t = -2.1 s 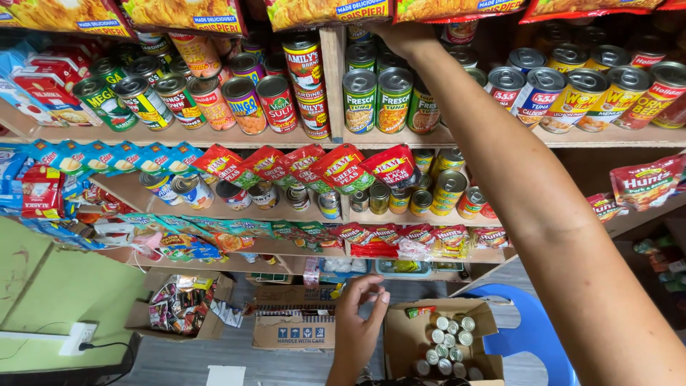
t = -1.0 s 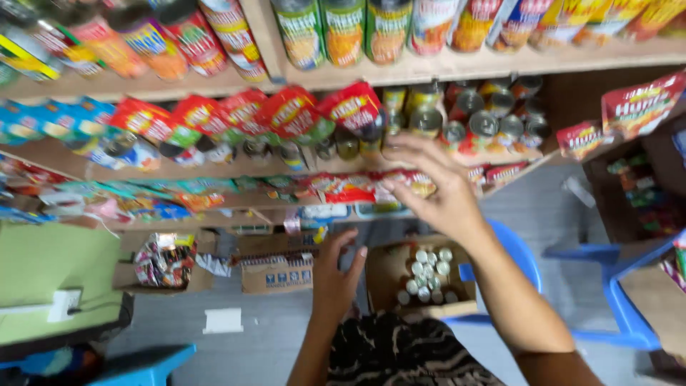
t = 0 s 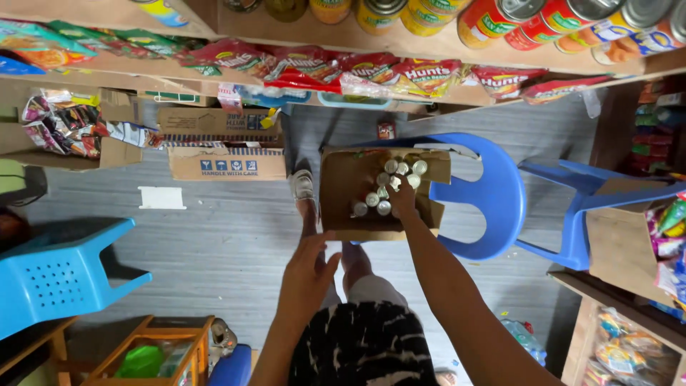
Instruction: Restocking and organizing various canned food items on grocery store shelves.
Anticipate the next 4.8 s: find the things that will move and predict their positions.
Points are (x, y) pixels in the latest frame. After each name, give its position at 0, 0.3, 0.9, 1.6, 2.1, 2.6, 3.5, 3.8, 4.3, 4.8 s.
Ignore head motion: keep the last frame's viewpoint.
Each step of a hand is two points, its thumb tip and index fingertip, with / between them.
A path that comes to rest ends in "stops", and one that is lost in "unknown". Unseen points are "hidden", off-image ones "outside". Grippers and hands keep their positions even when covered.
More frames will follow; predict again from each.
yellow San Marino can: hidden hidden (385, 173) (373, 259) (331, 289) (231, 318) (451, 326) (429, 303) (360, 181) outside
left hand: (341, 255)/(333, 233) (339, 258)/(332, 240) (351, 261)/(344, 243) (382, 286)/(359, 247) (334, 338)/(291, 270) (239, 327)/(212, 282) (434, 314)/(450, 249) (432, 336)/(452, 245) (360, 200)/(387, 129) (361, 10)/outside
right hand: (386, 184)/(397, 173) (376, 166)/(389, 149) (392, 182)/(401, 169) (386, 251)/(386, 220) (347, 272)/(338, 240) (261, 318)/(268, 264) (454, 345)/(472, 294) (425, 310)/(453, 267) (399, 267)/(416, 231) (396, 271)/(404, 245)

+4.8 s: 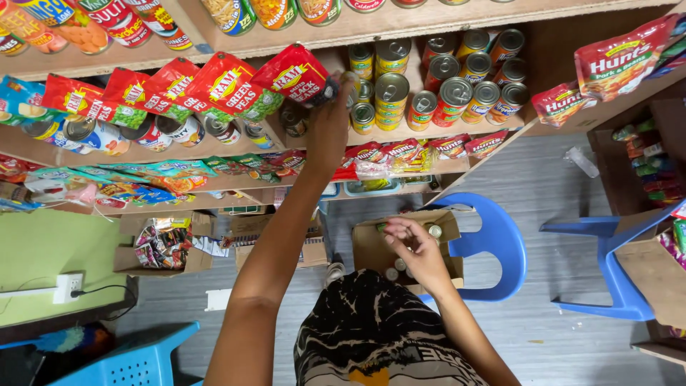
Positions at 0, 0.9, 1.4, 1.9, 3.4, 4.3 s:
yellow San Marino can: (346, 88) (341, 86) (321, 81) stops
left hand: (342, 112)/(349, 81) (336, 106)/(322, 82) (320, 119)/(312, 95) (311, 95)/(301, 84) (361, 208)/(353, 174) (362, 271)/(356, 256)
right hand: (389, 239)/(390, 221) (389, 241)/(389, 224) (385, 241)/(385, 225) (387, 242)/(386, 225) (422, 235)/(422, 227) (381, 243)/(393, 232)

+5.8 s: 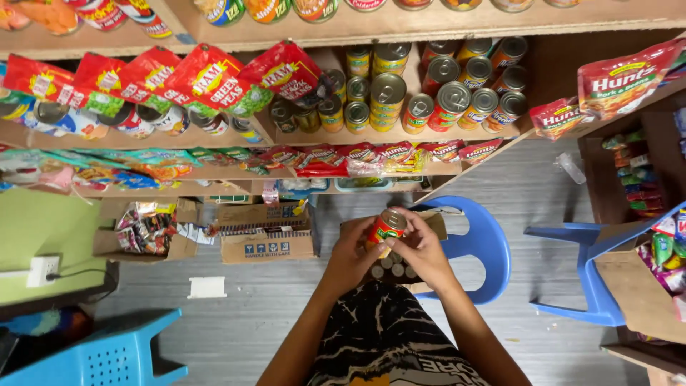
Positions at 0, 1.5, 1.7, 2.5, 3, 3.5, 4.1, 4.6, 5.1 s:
small red San Marino can: (386, 231) (414, 84) (411, 86) stops
left hand: (382, 245)/(374, 218) (360, 226)/(359, 211) (359, 225)/(358, 210) (364, 225)/(363, 209) (365, 229)/(363, 215) (374, 245)/(373, 231) (372, 252)/(371, 240) (361, 261)/(359, 252) (363, 264)/(361, 254)
right hand: (392, 237)/(395, 209) (415, 99)/(421, 66) (414, 100)/(419, 70) (406, 97)/(411, 70) (417, 110)/(427, 79) (410, 254)/(412, 249) (375, 256)/(382, 245) (363, 250)/(373, 241) (375, 252)/(384, 238)

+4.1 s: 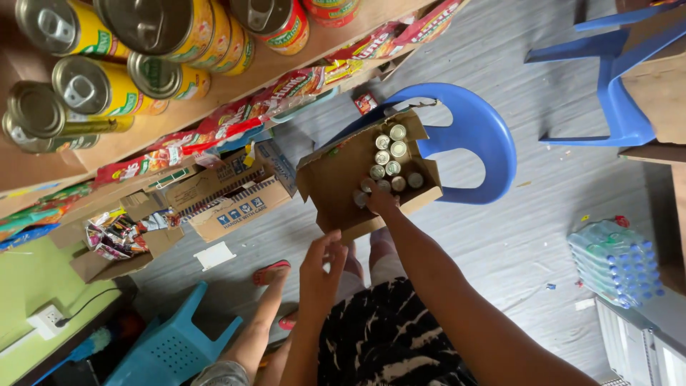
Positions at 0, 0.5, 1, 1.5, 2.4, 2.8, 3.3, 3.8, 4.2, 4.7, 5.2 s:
small red San Marino can: hidden hidden (362, 185) (363, 254) (334, 342) (335, 338) outside hidden hidden hidden hidden
left hand: (343, 251)/(337, 234) (336, 259)/(330, 244) (340, 258)/(335, 244) (357, 280)/(347, 250) (361, 356)/(319, 305) (336, 338)/(295, 300) (302, 320)/(285, 295) (287, 314)/(273, 286) (286, 311)/(270, 286) (288, 311)/(272, 285) (293, 312)/(278, 285)
right hand: (361, 198)/(366, 180) (347, 190)/(355, 173) (359, 198)/(363, 177) (381, 269)/(371, 246) (363, 304)/(354, 259) (367, 296)/(374, 233) outside outside outside (276, 39)/outside (275, 53)/outside

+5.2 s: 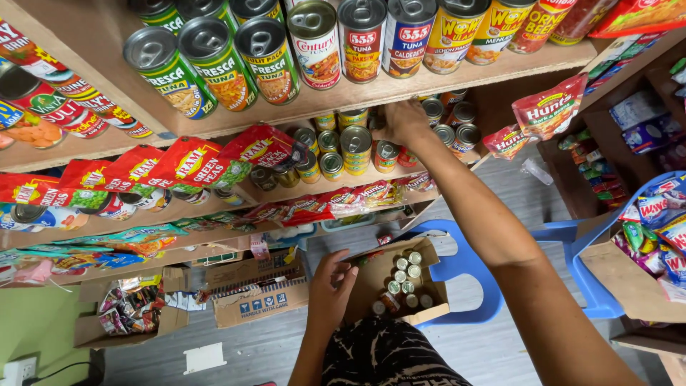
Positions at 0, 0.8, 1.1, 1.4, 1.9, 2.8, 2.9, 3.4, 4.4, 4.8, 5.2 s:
white Century Tuna can: (378, 308) (378, 308) (378, 308) (378, 308) (369, 296) (369, 279) (373, 277) (380, 270) (363, 264) (344, 236) outside
left hand: (355, 270)/(348, 252) (367, 275)/(361, 257) (368, 278)/(362, 260) (361, 282)/(354, 267) (352, 293)/(345, 280) (359, 296)/(349, 278) (366, 294)/(354, 270) (386, 288)/(369, 261) (367, 277)/(348, 241) (356, 254)/(330, 205) (299, 12)/outside
right hand: (373, 140)/(383, 110) (388, 166)/(381, 152) (387, 191)/(385, 184) (378, 274)/(378, 269) (365, 309)/(366, 293) (384, 282)/(380, 275) (390, 283)/(383, 274) (389, 283)/(392, 249) (369, 292)/(371, 252) (380, 289)/(388, 243) (389, 294)/(390, 262)

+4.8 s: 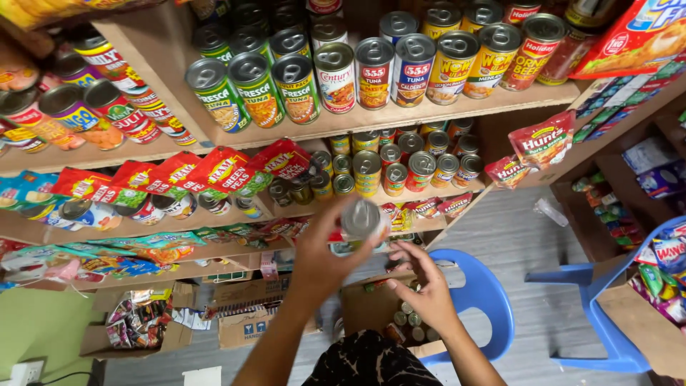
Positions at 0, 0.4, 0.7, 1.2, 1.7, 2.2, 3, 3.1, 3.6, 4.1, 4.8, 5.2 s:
white Century Tuna can: (362, 223) (326, 27) (330, 6) (342, 9) hidden hidden hidden hidden hidden hidden hidden (315, 16)
red and white 555 tuna can: (393, 328) (393, 328) (393, 328) (393, 328) (393, 328) (393, 328) (393, 328) (393, 328) (376, 333) (373, 321) (377, 262) (386, 242)
left hand: (371, 239)/(353, 195) (345, 44)/outside outside outside (362, 113)/(333, 65) (389, 279)/(382, 255) (369, 299)/(363, 284) (366, 302)/(361, 288) (359, 313)/(354, 301) (368, 314)/(362, 296) (386, 271)/(363, 240) (387, 258)/(379, 211)
right hand: (389, 285)/(399, 244) (397, 291)/(400, 261) (396, 295)/(396, 268) (393, 297)/(393, 270) (394, 286)/(394, 264) (405, 280)/(407, 266) (387, 316)/(393, 315) (385, 320)/(392, 316) (379, 320)/(384, 317) (379, 316)/(380, 296) (381, 294)/(390, 256) (396, 274)/(407, 234)

